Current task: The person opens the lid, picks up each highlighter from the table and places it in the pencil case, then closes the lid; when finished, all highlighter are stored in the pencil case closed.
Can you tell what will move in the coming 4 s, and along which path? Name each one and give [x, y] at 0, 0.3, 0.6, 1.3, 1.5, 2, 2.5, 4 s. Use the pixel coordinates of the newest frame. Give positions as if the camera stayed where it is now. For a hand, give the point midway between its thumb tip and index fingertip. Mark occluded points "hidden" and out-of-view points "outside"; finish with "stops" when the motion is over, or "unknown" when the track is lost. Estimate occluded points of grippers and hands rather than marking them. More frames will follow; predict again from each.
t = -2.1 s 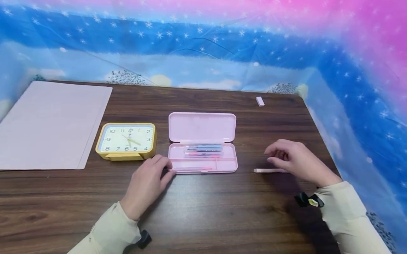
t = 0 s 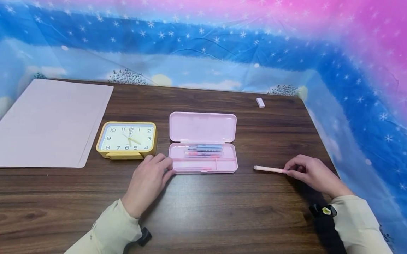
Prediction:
peach and pink highlighter: [272, 169] [266, 166] [259, 161] [218, 155] [213, 154] [208, 155] [199, 158] [191, 165]
right hand: [278, 170] [274, 167] [269, 161] [229, 153] [225, 152] [219, 152] [211, 156] [212, 149]

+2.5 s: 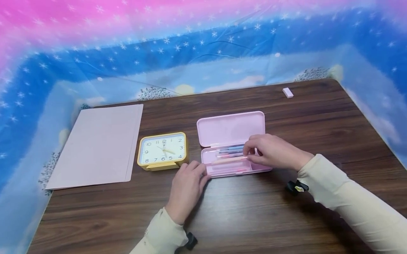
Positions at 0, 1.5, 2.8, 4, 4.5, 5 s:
pink plastic pencil case: [233, 145] [233, 145] [234, 144] [235, 156] stops
peach and pink highlighter: [230, 160] [222, 167] [222, 167] [222, 167] hidden hidden
left hand: [207, 172] [203, 173] [204, 174] [194, 158] [198, 163] [201, 168]
right hand: [241, 156] [241, 149] [254, 115] [264, 144] [263, 152] [263, 159]

